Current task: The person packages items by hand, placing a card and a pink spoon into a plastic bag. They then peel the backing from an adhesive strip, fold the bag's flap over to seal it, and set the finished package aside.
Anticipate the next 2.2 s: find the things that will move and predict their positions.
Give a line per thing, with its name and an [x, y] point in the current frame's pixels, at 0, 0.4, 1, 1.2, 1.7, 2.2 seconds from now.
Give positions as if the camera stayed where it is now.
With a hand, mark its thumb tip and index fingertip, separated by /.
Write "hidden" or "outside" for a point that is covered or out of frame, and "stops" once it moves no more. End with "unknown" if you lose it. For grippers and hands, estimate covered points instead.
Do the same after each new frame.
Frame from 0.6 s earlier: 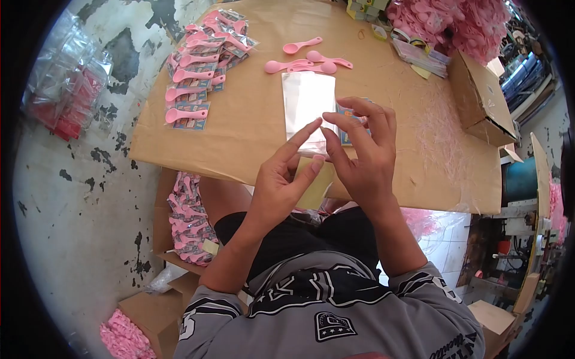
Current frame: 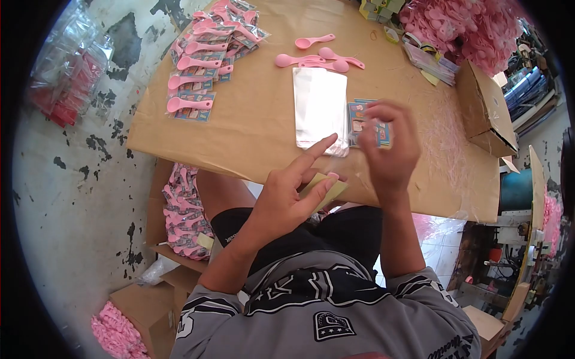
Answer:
clear plastic bag with card and pink spoon: [323, 189] [333, 185] [329, 186] [315, 176] [332, 173] [340, 175]
thin clear adhesive backing strip: [356, 136] [352, 133] [395, 128] hidden hidden hidden
left hand: [331, 180]/[329, 136] [340, 170]/[335, 128] [334, 171]/[327, 134] [314, 156]/[315, 135] [321, 158]/[323, 140] [319, 154]/[323, 142]
right hand: [368, 124]/[374, 114] [367, 137]/[370, 122] [405, 116]/[413, 112] [429, 123]/[432, 118] [352, 150]/[346, 145] [362, 152]/[355, 146]

